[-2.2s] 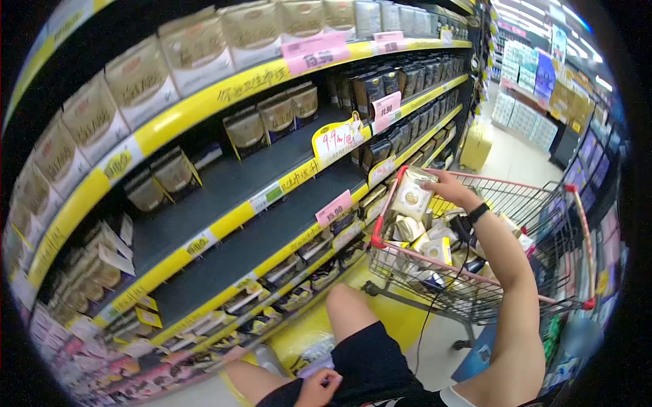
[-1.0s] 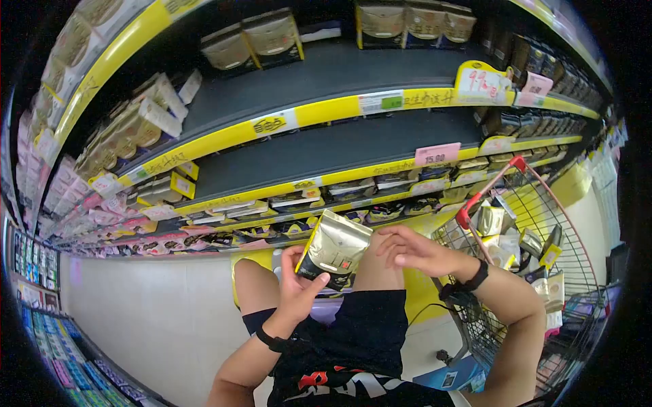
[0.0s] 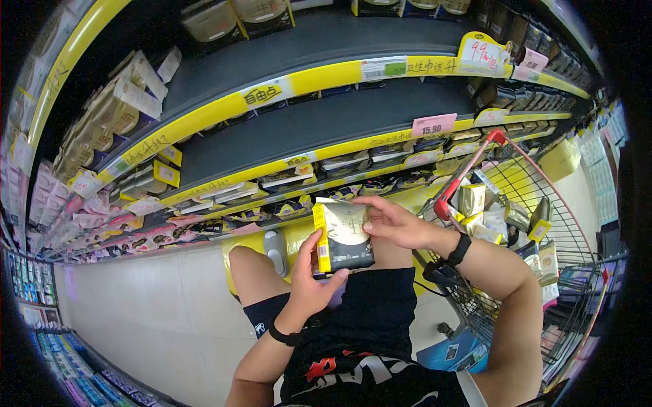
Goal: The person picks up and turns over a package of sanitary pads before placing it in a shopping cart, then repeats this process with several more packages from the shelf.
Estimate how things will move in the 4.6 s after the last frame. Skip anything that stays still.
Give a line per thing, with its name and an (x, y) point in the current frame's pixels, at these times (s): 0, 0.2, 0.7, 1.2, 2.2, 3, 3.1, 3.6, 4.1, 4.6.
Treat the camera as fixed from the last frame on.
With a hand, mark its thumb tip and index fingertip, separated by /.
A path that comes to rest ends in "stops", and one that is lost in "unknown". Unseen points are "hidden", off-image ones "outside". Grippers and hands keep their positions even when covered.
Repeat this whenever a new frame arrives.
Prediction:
gold and black sanitary pad pack: (342, 236) (337, 235) (341, 236) (281, 234) (187, 158) (183, 162) (183, 162) (194, 168) (163, 103) (178, 70)
left hand: (349, 271)/(321, 232) (327, 264)/(315, 235) (343, 268)/(323, 239) (296, 246)/(251, 222) (201, 152)/(171, 137) (192, 170)/(175, 147) (190, 169)/(175, 148) (200, 175)/(189, 160) (157, 124)/(123, 84) (182, 56)/(166, 32)
right hand: (365, 226)/(351, 202) (365, 233)/(351, 200) (370, 251)/(348, 222) (370, 272)/(345, 243) (385, 263)/(372, 249) (387, 263)/(376, 248) (387, 263)/(376, 247) (388, 261)/(377, 246) (388, 263)/(378, 247) (391, 262)/(382, 245)

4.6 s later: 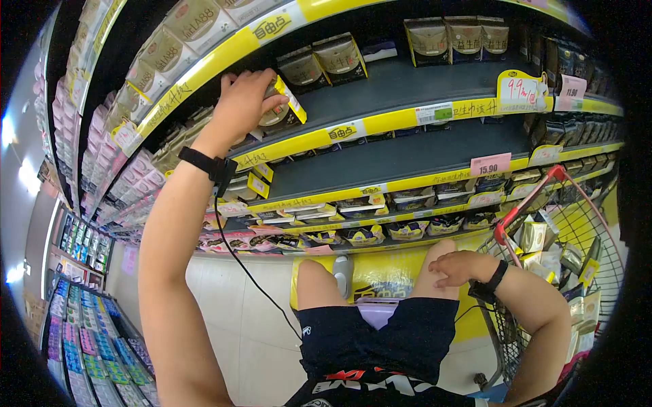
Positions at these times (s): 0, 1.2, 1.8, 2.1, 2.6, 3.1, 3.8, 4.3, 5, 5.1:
gold and black sanitary pad pack: (279, 106) (274, 110) (261, 114) stops
gold and black sanitary pad pack: hidden hidden hidden hidden (529, 227) (540, 234) (360, 301) (363, 286) (378, 285) (376, 284)
left hand: (284, 98)/(271, 78) (279, 102)/(262, 74) (310, 258)/(298, 240) (339, 305)/(336, 297) (355, 302)/(352, 298) (359, 310)/(357, 305) (357, 308)/(357, 286) (358, 296)/(351, 276) (366, 303)/(354, 276) (362, 300)/(353, 280)
right hand: (437, 287)/(433, 272) (440, 288)/(437, 271) (424, 277)/(421, 264) (515, 163)/(504, 177) (522, 230)/(542, 222) (544, 238)/(558, 212) (351, 330)/(364, 287) (374, 304)/(379, 278) (401, 277)/(394, 271) (399, 276)/(392, 270)

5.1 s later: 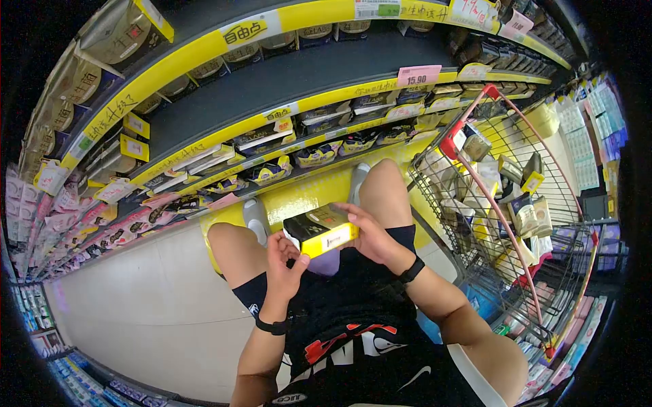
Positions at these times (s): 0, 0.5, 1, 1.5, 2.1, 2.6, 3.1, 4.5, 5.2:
gold and black sanitary pad pack: (320, 230) (335, 230) (329, 234) (328, 234) outside outside outside (139, 4) (139, 4)
left hand: (310, 255)/(287, 232) (328, 270)/(330, 260) (321, 260)/(302, 248) (312, 266)/(309, 265) (283, 252)/(278, 247) (295, 259)/(289, 251) (274, 269)/(270, 259) (275, 271)/(270, 257) (332, 263)/(330, 249)
right hand: (348, 215)/(331, 208) (346, 209)/(328, 203) (340, 225)/(334, 206) (335, 231)/(333, 198) (374, 6)/outside outside outside outside (531, 85)/(529, 77)

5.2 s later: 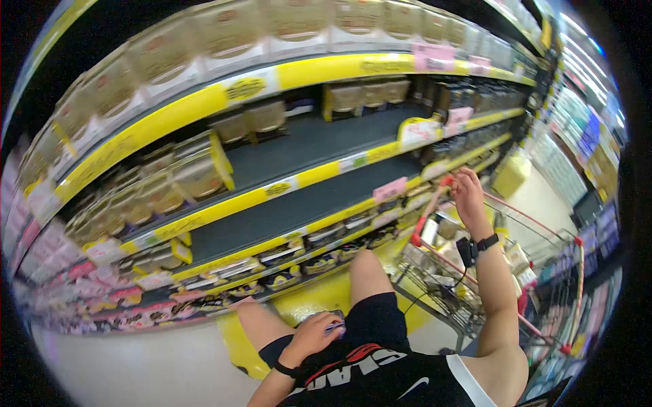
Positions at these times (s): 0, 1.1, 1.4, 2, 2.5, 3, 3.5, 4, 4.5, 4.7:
gold and black sanitary pad pack: hidden (456, 266) (457, 258) (430, 207) (309, 305) (327, 301) (322, 303) (323, 301) (286, 296) (233, 267)
left hand: (341, 329)/(339, 321) (369, 328)/(368, 320) (361, 325)/(359, 317) (348, 322)/(345, 316) (317, 320)/(291, 294) (323, 308)/(306, 304) (312, 307)/(293, 292) (311, 307)/(297, 292) (293, 302)/(269, 284) (242, 272)/(215, 261)
right hand: (460, 175)/(459, 170) (456, 259)/(461, 253) (462, 253)/(467, 251) (434, 240)/(415, 215) (331, 305)/(314, 319) (326, 312)/(321, 287) (329, 306)/(322, 291) (334, 302)/(326, 287) (329, 313)/(319, 287) (338, 307)/(332, 284)

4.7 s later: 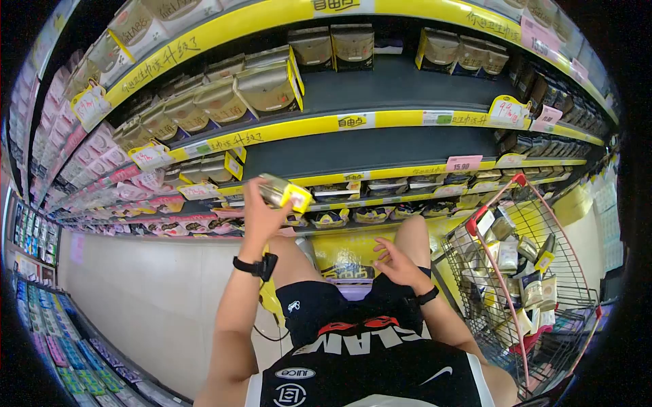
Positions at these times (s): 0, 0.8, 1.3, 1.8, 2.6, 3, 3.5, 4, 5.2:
gold and black sanitary pad pack: (282, 193) (263, 162) (263, 160) (261, 159) (257, 160) (256, 161) (255, 162) (249, 163) (249, 163)
left hand: (290, 200)/(265, 182) (269, 163)/(243, 141) (275, 169)/(263, 138) (271, 152)/(258, 137) (264, 154)/(256, 140) (263, 158)/(254, 140) (264, 166)/(252, 142) (309, 230)/(299, 216) (363, 290)/(363, 278)
right hand: (375, 266)/(378, 240) (387, 266)/(390, 259) (387, 267)/(390, 260) (384, 268)/(388, 260) (384, 267)/(387, 259) (385, 268)/(388, 259) (384, 267)/(387, 260) (384, 267)/(386, 261) (548, 237)/(553, 237)

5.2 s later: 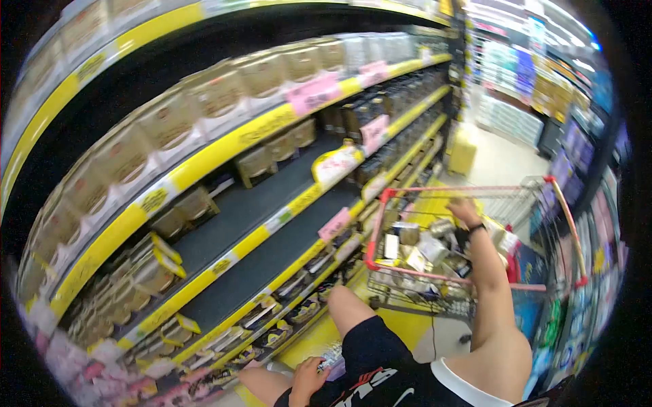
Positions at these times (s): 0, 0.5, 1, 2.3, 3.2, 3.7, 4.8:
gold and black sanitary pad pack: hidden hidden hidden (286, 352) (289, 346) (287, 350) (301, 357)

